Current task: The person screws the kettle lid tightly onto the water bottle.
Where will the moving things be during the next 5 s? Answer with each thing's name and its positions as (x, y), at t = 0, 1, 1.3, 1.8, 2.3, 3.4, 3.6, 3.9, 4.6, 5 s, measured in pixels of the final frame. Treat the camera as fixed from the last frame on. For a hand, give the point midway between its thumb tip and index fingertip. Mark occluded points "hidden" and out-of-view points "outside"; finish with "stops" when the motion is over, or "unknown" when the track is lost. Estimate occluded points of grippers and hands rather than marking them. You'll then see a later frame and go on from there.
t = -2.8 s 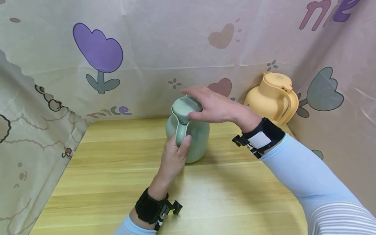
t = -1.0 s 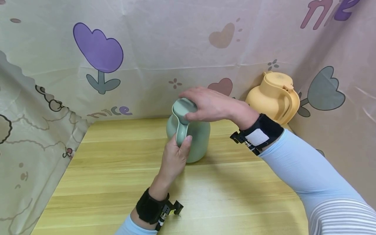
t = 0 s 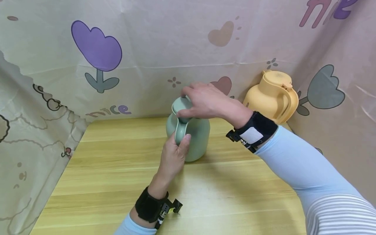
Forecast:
right hand: (183, 105) (183, 106) (184, 106) (184, 106) (189, 107) (189, 112) (188, 112) (187, 113) (185, 112) (184, 111)

